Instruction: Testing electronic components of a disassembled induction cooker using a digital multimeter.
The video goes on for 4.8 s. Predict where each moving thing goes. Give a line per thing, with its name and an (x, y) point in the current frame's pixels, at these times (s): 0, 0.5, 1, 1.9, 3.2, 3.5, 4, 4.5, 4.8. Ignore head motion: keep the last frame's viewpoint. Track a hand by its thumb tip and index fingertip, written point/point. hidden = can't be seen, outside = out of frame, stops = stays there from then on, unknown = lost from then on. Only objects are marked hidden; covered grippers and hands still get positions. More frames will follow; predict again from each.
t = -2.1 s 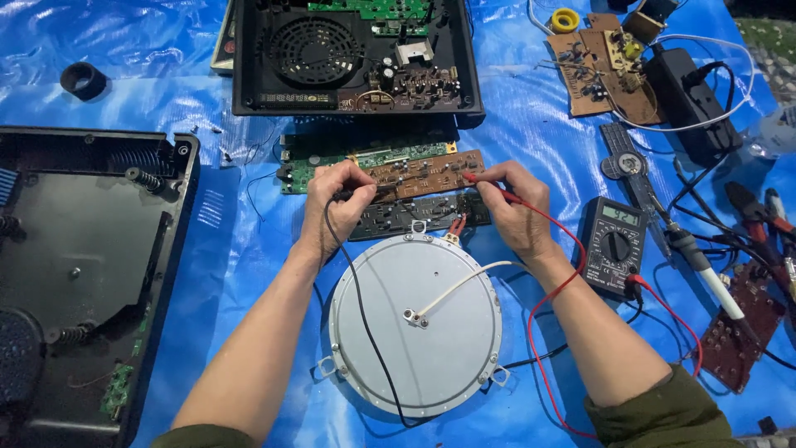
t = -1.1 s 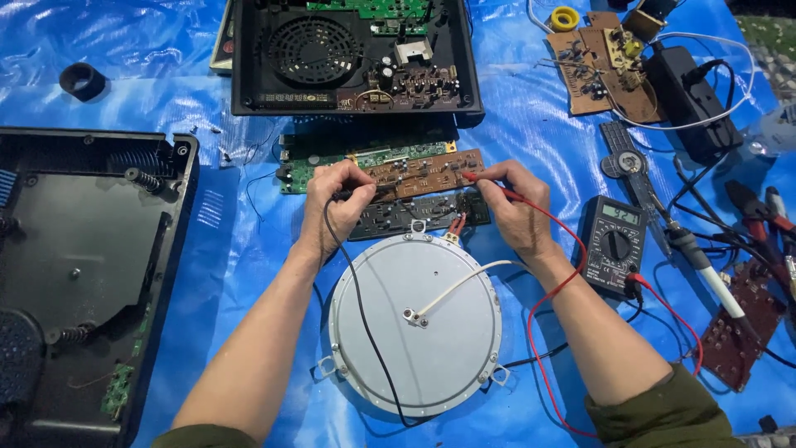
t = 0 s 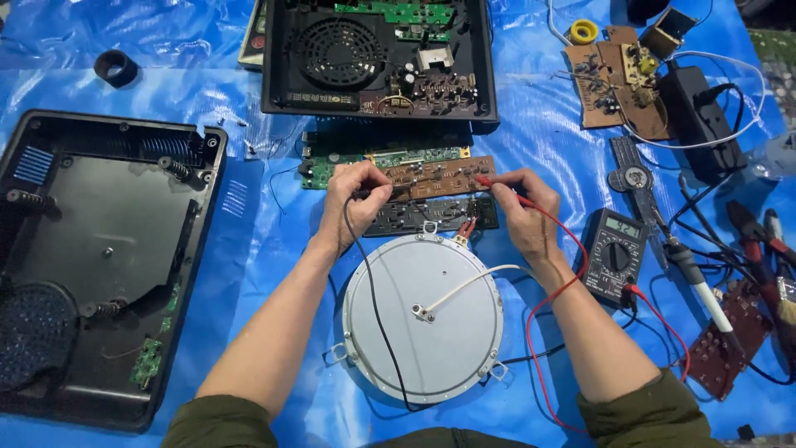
black multimeter probe: (372, 190) (382, 183) (393, 183) (392, 181) (404, 185) stops
red multimeter probe: (501, 189) (481, 192) (478, 189) stops
left hand: (393, 188)/(390, 187) (398, 189)/(390, 178) (405, 191)/(403, 179) (404, 187)/(404, 177) (412, 192)/(412, 180) stops
right hand: (499, 183)/(495, 181) (472, 192)/(468, 183) (472, 188)/(467, 176) (470, 191)/(465, 176) (471, 194)/(467, 181) (474, 192)/(469, 181) (473, 192)/(468, 181) stops

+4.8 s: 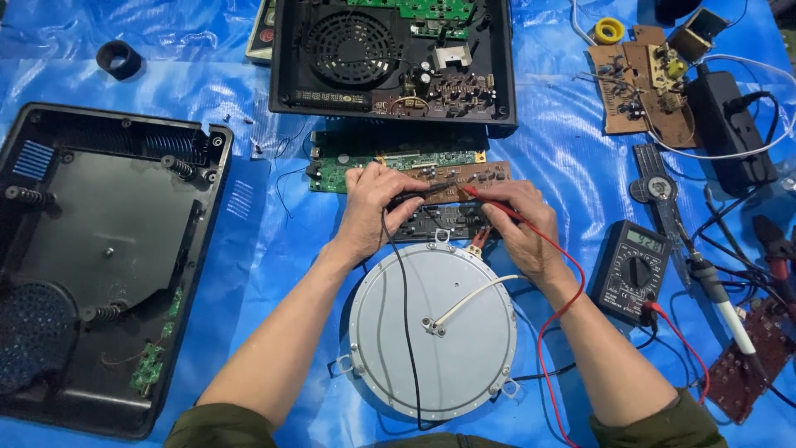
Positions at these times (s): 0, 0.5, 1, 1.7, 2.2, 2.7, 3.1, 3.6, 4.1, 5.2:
right hand: (483, 205)/(479, 191) (482, 206)/(478, 193) (488, 201)/(484, 189) (492, 197)/(488, 188) (489, 198)/(486, 187) (495, 199)/(492, 190) (498, 196)/(495, 188) (497, 199)/(493, 189) (478, 208)/(475, 192) (482, 210)/(476, 197)

